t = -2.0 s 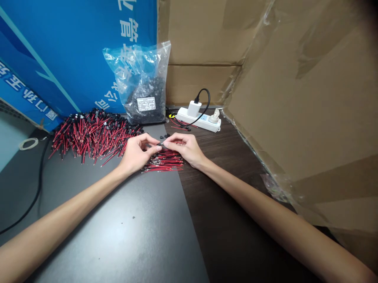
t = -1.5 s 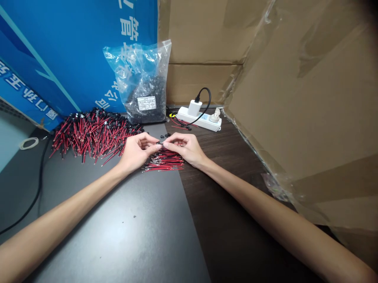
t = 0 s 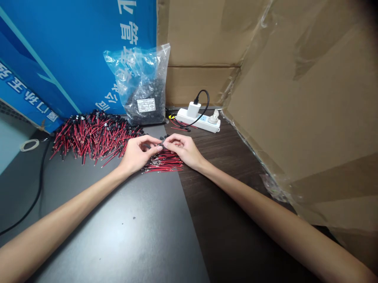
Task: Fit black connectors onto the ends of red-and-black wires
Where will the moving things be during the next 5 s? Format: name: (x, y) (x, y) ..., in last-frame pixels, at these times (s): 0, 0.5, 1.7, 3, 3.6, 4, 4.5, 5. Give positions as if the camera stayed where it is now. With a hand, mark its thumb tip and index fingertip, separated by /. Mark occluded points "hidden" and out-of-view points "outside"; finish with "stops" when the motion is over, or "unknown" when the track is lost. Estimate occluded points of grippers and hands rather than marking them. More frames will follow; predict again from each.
red-and-black wire: (165, 144) (164, 145) (140, 135) hidden hidden hidden hidden hidden
small black connector: (161, 144) (160, 145) (137, 130) hidden hidden hidden hidden hidden
left hand: (164, 148)/(162, 144) (166, 149)/(160, 145) (139, 134)/(137, 131) (148, 145)/(153, 141) (145, 139)/(147, 137) (150, 147)/(155, 128) (142, 147)/(152, 121) (160, 145)/(167, 138)
right hand: (163, 145)/(165, 147) (162, 145)/(164, 148) (163, 140)/(168, 146) (162, 152)/(162, 153) stops

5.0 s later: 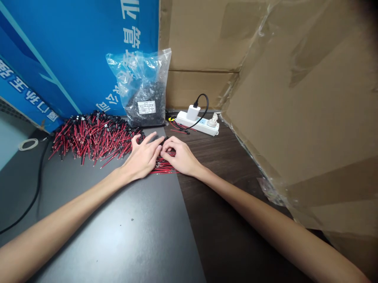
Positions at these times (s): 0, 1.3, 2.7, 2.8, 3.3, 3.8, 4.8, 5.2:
red-and-black wire: (169, 153) (167, 144) (165, 148) (165, 148) (165, 143) stops
left hand: (159, 147)/(166, 140) (154, 144)/(159, 145) stops
right hand: (163, 152)/(163, 156) (163, 145)/(164, 143) (160, 145)/(161, 149) (160, 145)/(161, 148) (163, 143)/(163, 141) (164, 143)/(165, 140) stops

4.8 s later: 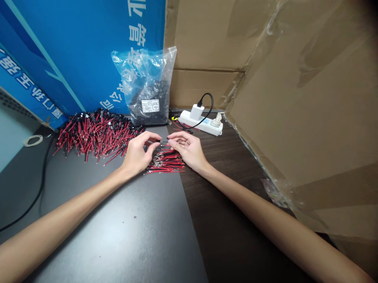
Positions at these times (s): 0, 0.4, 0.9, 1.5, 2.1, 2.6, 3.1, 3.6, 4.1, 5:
red-and-black wire: (168, 141) (168, 142) (168, 145) (168, 147) (168, 149) (167, 150) (167, 150) (164, 140) (168, 143) (168, 146)
small black connector: (161, 141) (161, 142) (162, 144) (163, 147) (163, 148) (163, 149) (163, 150) (156, 137) (162, 142) (164, 146)
left hand: (157, 143)/(161, 141) (158, 143)/(162, 140) (161, 145)/(164, 143) (162, 148)/(164, 147) (160, 149)/(164, 150) (160, 150)/(163, 151) (160, 150)/(163, 151) (155, 139)/(156, 136) (159, 143)/(164, 141) (163, 147)/(165, 146)
right hand: (167, 141)/(168, 139) (167, 142)/(168, 137) (166, 144)/(167, 138) (165, 145)/(165, 138) (164, 147)/(163, 141) (164, 148)/(163, 143) (164, 149)/(163, 147) (165, 145)/(167, 137) (168, 141)/(171, 136) (166, 144)/(170, 142)

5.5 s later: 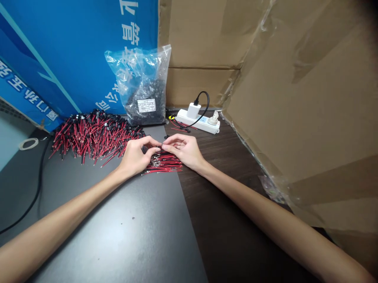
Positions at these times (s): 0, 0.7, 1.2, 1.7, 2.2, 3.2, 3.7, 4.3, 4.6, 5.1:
red-and-black wire: (165, 147) (164, 147) (164, 149) (164, 149) (163, 145) (159, 137) (157, 136) (142, 143) hidden hidden
small black connector: (161, 147) (160, 147) (160, 149) (160, 149) (160, 144) (150, 138) (146, 135) (131, 138) hidden hidden
red-and-black wire: hidden hidden hidden hidden hidden hidden hidden (166, 152) (167, 151) (163, 143)
left hand: (158, 147)/(161, 147) (158, 147)/(161, 147) (157, 149)/(162, 150) (157, 149)/(162, 150) (159, 146)/(161, 144) (153, 141)/(151, 138) (146, 138)/(146, 136) (130, 140)/(128, 138) (125, 137)/(116, 136) (139, 136)/(137, 130)
right hand: (159, 148)/(163, 145) (161, 147)/(162, 140) (161, 150)/(161, 141) (161, 149)/(160, 142) (162, 144)/(165, 136) (169, 135)/(172, 130) (173, 135)/(173, 133) (166, 155)/(160, 151) (163, 152)/(160, 148) (165, 145)/(159, 140)

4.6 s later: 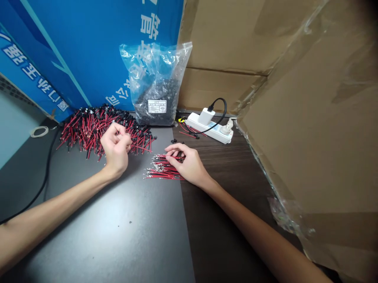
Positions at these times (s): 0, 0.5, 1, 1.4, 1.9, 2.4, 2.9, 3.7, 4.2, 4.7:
red-and-black wire: (172, 156) (170, 148) (172, 143) (177, 146) (172, 150) (169, 154) (168, 152) (169, 151) (169, 154) (167, 154)
small black connector: (155, 138) (155, 138) (154, 136) (158, 152) (159, 152) (158, 153) (162, 150) stops
left hand: (131, 138)/(122, 136) (145, 136)/(144, 129) (152, 133)/(154, 133) (157, 153)/(157, 152) (156, 151)/(156, 153) (153, 153)/(154, 155) (158, 150)/(158, 151) (159, 154)/(160, 155) (156, 150)/(157, 151) (157, 152)/(157, 152)
right hand: (168, 156)/(165, 152) (171, 150)/(166, 144) (171, 147)/(168, 143) (175, 148)/(174, 142) (171, 152)/(169, 148) (168, 156)/(164, 153) (169, 151)/(164, 152) (168, 152)/(166, 149) (171, 153)/(167, 150) (166, 154)/(163, 156)

